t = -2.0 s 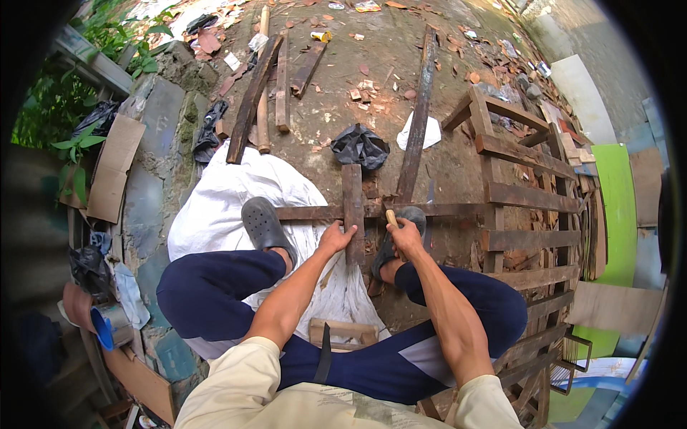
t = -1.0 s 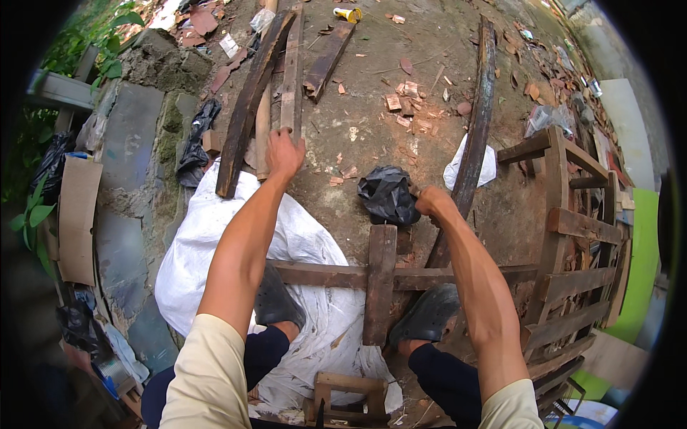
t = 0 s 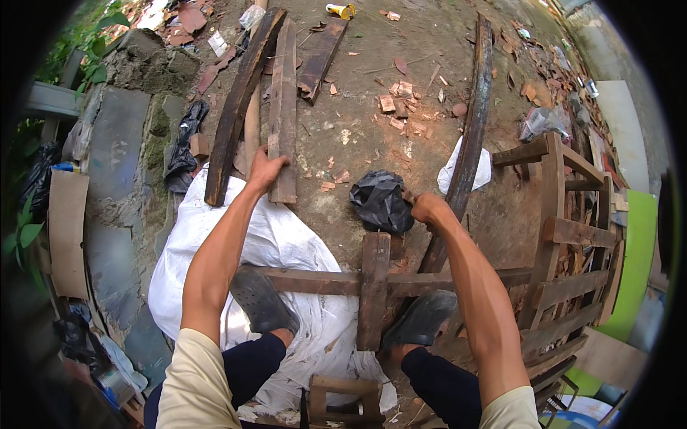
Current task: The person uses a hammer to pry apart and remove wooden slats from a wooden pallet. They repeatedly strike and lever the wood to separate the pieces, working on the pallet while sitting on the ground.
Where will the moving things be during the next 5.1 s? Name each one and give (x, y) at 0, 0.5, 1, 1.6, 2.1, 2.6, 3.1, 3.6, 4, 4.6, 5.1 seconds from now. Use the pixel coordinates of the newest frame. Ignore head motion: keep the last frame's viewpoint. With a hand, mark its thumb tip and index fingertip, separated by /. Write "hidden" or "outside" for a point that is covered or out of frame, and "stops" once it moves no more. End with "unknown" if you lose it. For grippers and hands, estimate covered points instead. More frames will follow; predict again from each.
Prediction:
claw hammer with wooden handle: (412, 199) (430, 217) (422, 291) (409, 297) (357, 313) (266, 306) (257, 317) (261, 306) (251, 306) (198, 301) (305, 279)
light brown wooden plank: (283, 109) (271, 206) (319, 291) (313, 296) (309, 321) (309, 321) (309, 321) (309, 321) (292, 323) (287, 320) (461, 380)
dark wooden beam with short cross slat: (392, 285) (392, 285) (392, 285) (392, 285) (392, 285) (392, 264) (393, 263) (371, 273) (377, 266) stops
left hand: (282, 160)/(270, 148) (293, 248)/(276, 241) (333, 326)/(307, 307) (325, 321)/(300, 307) (363, 319)/(363, 298) (288, 302)/(286, 303) (276, 309)/(276, 313) (283, 300)/(284, 302) (272, 299)/(275, 301) (209, 289)/(223, 284) (327, 274)/(326, 282)
right hand: (417, 215)/(418, 219) (429, 229)/(430, 226) (427, 308)/(433, 307) (404, 314)/(418, 312) (356, 327)/(362, 329) (416, 279)/(419, 261) (407, 273)/(407, 258) (386, 278)/(387, 267) (299, 347)/(319, 337) (288, 341)/(316, 323) (435, 377)/(455, 353)

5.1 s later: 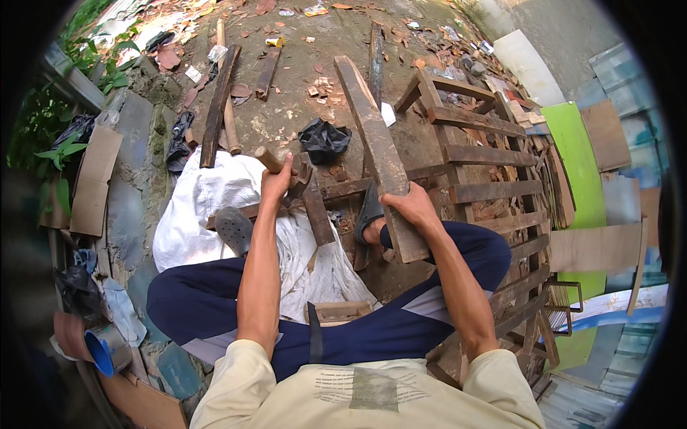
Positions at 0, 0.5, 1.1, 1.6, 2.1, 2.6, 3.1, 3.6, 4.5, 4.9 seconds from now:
claw hammer with wooden handle: (279, 168) (314, 163) (324, 170) (339, 171) (343, 170) (349, 179) (347, 175) (343, 174) (347, 185) (345, 184)
light brown wooden plank: (381, 153) (382, 187) (353, 181) (372, 183) (371, 184) (371, 190) (369, 191) (365, 194) (373, 196) (383, 176)
left hand: (292, 154)/(292, 174) (330, 158)/(316, 174) (340, 170)/(325, 173) (358, 172)/(337, 176) (362, 173)/(335, 180) (366, 185)/(340, 183) (364, 181)/(336, 181) (361, 178)/(334, 180) (329, 196)/(327, 190) (326, 198)/(326, 189)
right hand: (383, 199)/(395, 192) (372, 222)/(385, 221) (349, 234)/(368, 222) (354, 224)/(373, 220) (355, 224)/(372, 220) (352, 225)/(373, 221) (350, 229)/(372, 224) (348, 233)/(370, 226) (366, 231)/(384, 225) (382, 203)/(393, 206)

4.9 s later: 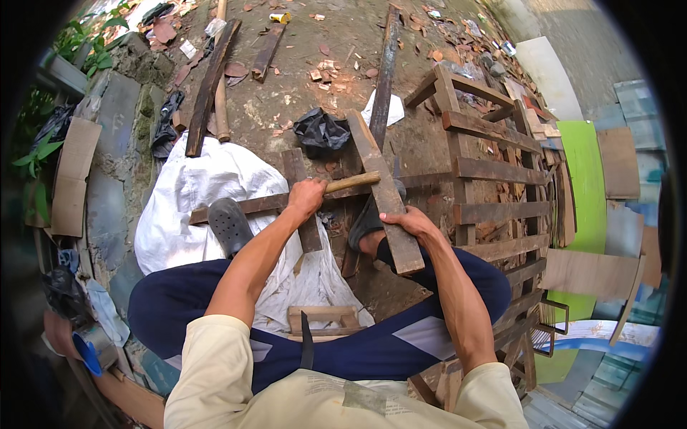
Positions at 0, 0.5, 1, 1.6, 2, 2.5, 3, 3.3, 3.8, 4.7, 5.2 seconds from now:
claw hammer with wooden handle: (341, 184) (339, 184) (338, 184) (334, 183) (329, 184) (328, 183) (326, 180) (328, 177) (329, 175) (322, 175) (319, 175)
light brown wooden plank: (384, 189) (386, 194) (409, 203) (391, 196) (380, 212) (394, 201) (380, 212) (395, 208) (423, 221) stops
left hand: (319, 198)/(320, 187) (318, 198)/(319, 188) (318, 198)/(321, 186) (317, 198)/(317, 187) (314, 195)/(316, 183) (312, 196)/(314, 182) (311, 195)/(312, 181) (312, 193)/(315, 180) (313, 190)/(314, 178) (308, 191)/(308, 175) (307, 191)/(306, 174)
right hand: (380, 216)/(391, 215) (378, 226)/(386, 227) (403, 231)/(414, 228) (392, 253)/(408, 235) (383, 259)/(395, 244) (390, 254)/(404, 238) (380, 253)/(397, 241) (385, 256)/(403, 240) (412, 238)/(423, 237) (405, 248)/(418, 244) (411, 239)/(425, 239)

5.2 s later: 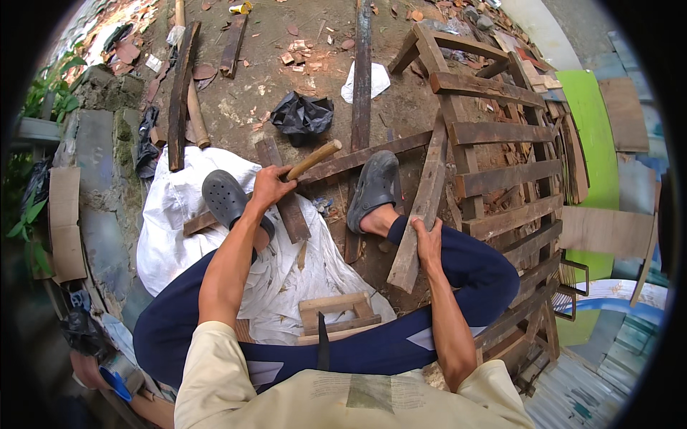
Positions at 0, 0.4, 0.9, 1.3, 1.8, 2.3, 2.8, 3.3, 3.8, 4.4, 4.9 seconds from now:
claw hammer with wooden handle: (304, 164) (300, 164) (298, 165) (308, 159) (307, 160) (306, 164) (295, 171) (293, 169) (286, 170) (276, 174) (272, 169)
light brown wooden plank: (425, 202) (419, 196) (427, 199) (425, 203) (404, 187) (358, 194) (368, 184) (403, 191) (370, 193) (364, 187) (363, 202)
left hand: (293, 183)/(290, 166) (291, 184)/(288, 166) (294, 182)/(289, 168) (317, 166)/(312, 159) (314, 175)/(314, 161) (309, 182)/(312, 170) (301, 178)/(300, 171) (301, 181)/(300, 175) (294, 184)/(295, 176) (291, 184)/(284, 180) (287, 170)/(274, 172)
right hand: (411, 219)/(427, 215) (403, 229)/(421, 220) (413, 229)/(429, 221) (415, 223)/(430, 217) (392, 236)/(418, 211) (375, 264)/(395, 228) (369, 259)/(395, 221) (384, 244)/(409, 217) (355, 265)/(380, 224) (355, 258)/(386, 219) (358, 233)/(360, 233)

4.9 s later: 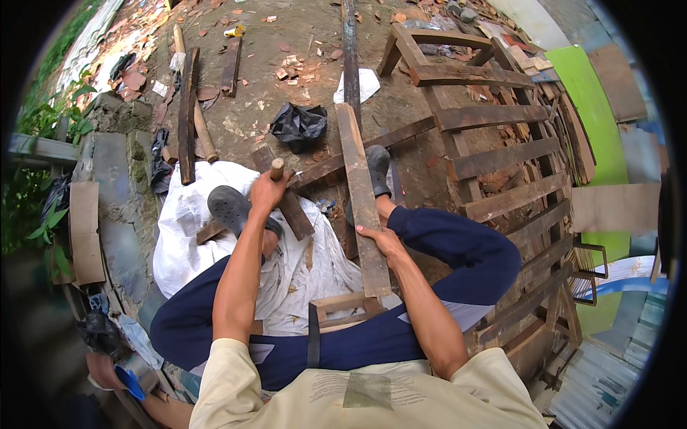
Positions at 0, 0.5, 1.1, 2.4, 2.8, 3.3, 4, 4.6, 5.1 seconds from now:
claw hammer with wooden handle: (276, 174) (276, 175) (268, 181) (257, 183) (258, 183) (258, 184) (247, 191) (215, 206) (217, 206)
light brown wooden plank: (363, 197) (375, 199) (306, 213) (305, 208) (299, 205) (332, 169) (284, 212) (250, 199) (348, 190)
left hand: (290, 173)/(279, 177) (289, 175)/(280, 177) (285, 183)/(281, 183) (278, 181)/(274, 182) (276, 182)/(274, 183) (272, 183)/(272, 181) (266, 187)/(268, 181) (240, 193)/(246, 189) (211, 195)/(219, 200)
right hand: (359, 227)/(364, 228) (363, 215)/(350, 224) (327, 266)/(335, 244) (317, 261)/(328, 239) (311, 262)/(322, 239) (321, 238)/(331, 220) (295, 277)/(311, 245) (288, 270)/(302, 239) (335, 235)/(356, 223)

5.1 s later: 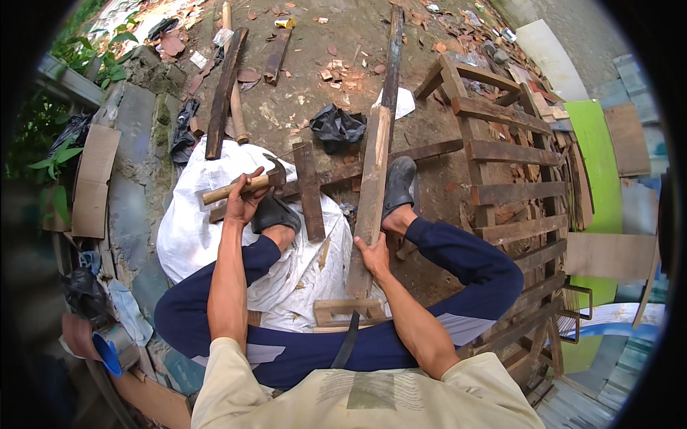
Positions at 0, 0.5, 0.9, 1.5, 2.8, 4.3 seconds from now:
claw hammer with wooden handle: (245, 187) (253, 178) (266, 193) (315, 182) (316, 209) (372, 271)
light brown wooden plank: (371, 198) (350, 194) stops
long rusty nail: hidden (326, 169) (357, 185) (381, 226) hidden hidden
left hand: (242, 174)/(248, 181) (251, 161)/(258, 177) (265, 171)/(276, 191) (315, 159)/(327, 176) (323, 192)/(326, 214) (377, 276)/(364, 266)
right hand: (356, 238)/(375, 230) (365, 202)/(379, 183) (372, 201)/(375, 183) (396, 238)/(394, 237) (390, 227)/(390, 237) (379, 264)/(387, 265)

